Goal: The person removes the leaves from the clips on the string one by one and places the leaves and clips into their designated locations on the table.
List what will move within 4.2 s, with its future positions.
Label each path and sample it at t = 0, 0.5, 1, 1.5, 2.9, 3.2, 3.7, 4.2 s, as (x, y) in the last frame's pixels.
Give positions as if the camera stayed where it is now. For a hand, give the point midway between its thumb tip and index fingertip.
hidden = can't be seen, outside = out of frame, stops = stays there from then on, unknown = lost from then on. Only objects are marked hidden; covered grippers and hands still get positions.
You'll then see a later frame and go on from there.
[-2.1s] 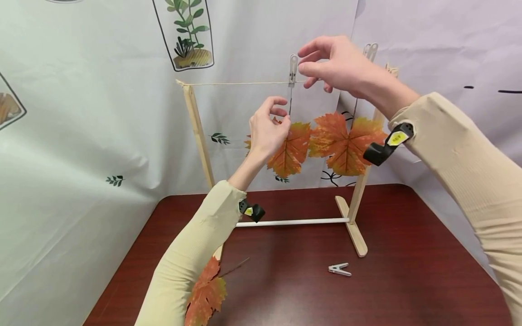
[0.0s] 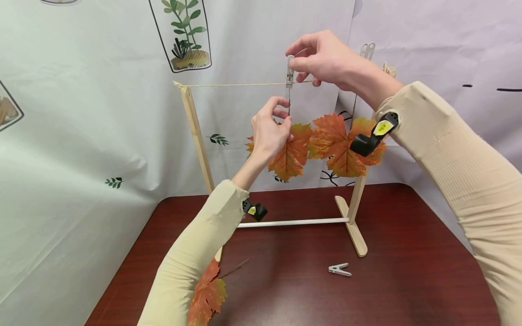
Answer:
white clothespin: (290, 72) (290, 71) (290, 68) (289, 66) (291, 55) stops
orange artificial leaf: (288, 150) (288, 149) (287, 149) (287, 149) (286, 154) (284, 155) (282, 157) (277, 163)
left hand: (288, 109) (288, 109) (287, 109) (287, 108) (285, 111) (282, 113) (279, 114) (274, 119)
right hand: (284, 56) (285, 56) (284, 54) (285, 50) (289, 36) (292, 40) (299, 43) (302, 46)

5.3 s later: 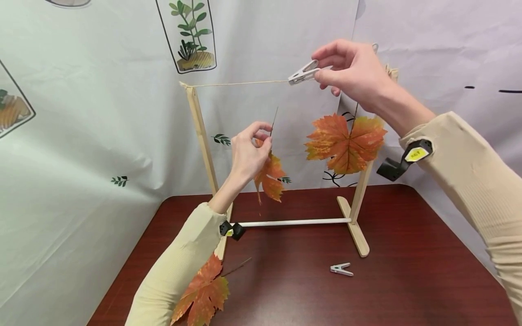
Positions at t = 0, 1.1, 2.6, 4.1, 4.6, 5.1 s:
white clothespin: (303, 73) (309, 95) (318, 121) (335, 141) (341, 149) (346, 157)
orange artificial leaf: (268, 176) (259, 185) (252, 196) (242, 210) (236, 215) (229, 221)
left hand: (267, 133) (259, 142) (253, 152) (247, 166) (244, 171) (242, 178)
right hand: (312, 66) (320, 92) (329, 118) (345, 140) (350, 147) (356, 157)

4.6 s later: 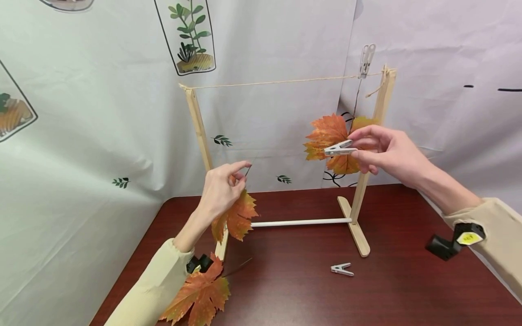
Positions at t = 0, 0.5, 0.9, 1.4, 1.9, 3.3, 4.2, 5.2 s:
white clothespin: (339, 149) (344, 157) (349, 164) (353, 174) (357, 185) (361, 206) (365, 222) (364, 232)
orange artificial leaf: (236, 216) (229, 221) (223, 226) (218, 232) (210, 241) (195, 259) (190, 272) (186, 285)
left hand: (244, 172) (241, 179) (238, 184) (235, 190) (227, 198) (213, 218) (207, 230) (205, 243)
right hand: (349, 147) (355, 157) (360, 165) (365, 177) (369, 189) (371, 210) (375, 226) (374, 238)

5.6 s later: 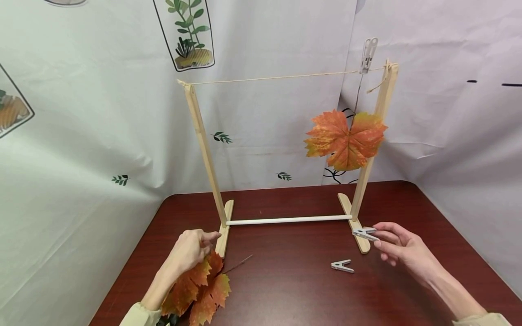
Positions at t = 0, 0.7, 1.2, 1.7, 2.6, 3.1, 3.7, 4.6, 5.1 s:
white clothespin: (365, 234) (364, 242) (364, 248) (364, 250) (366, 256) (364, 259) stops
left hand: (207, 243) (211, 247) (212, 249) (212, 250) (212, 254) (213, 256) (215, 258) stops
right hand: (375, 238) (372, 248) (372, 252) (373, 255) (374, 261) (373, 263) stops

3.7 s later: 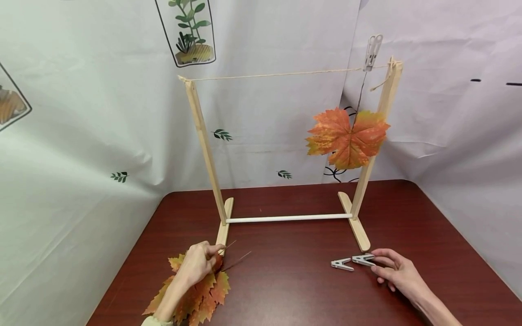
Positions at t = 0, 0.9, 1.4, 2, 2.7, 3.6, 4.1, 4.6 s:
orange artificial leaf: (190, 291) (191, 289) (191, 290) (192, 290) (193, 288) (211, 289) stops
left hand: (215, 256) (217, 258) (217, 259) (219, 259) (220, 259) (228, 242) (234, 225) (238, 209)
right hand: (371, 264) (371, 265) (371, 264) (370, 265) (370, 265) (380, 248) (389, 225) (395, 201)

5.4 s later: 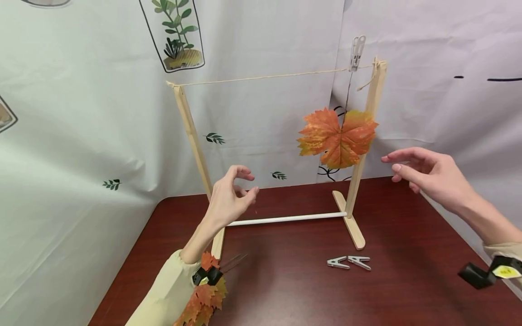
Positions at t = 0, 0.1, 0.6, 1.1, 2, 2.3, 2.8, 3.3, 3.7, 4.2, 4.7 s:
left hand: (250, 183) (253, 178) (262, 162) (276, 156) (292, 142) (295, 137) (306, 126) (317, 119) (325, 114) (333, 107) (338, 103)
right hand: (391, 165) (392, 162) (391, 147) (388, 134) (390, 112) (396, 100) (395, 83) (395, 70) (393, 63) (387, 53) (380, 45)

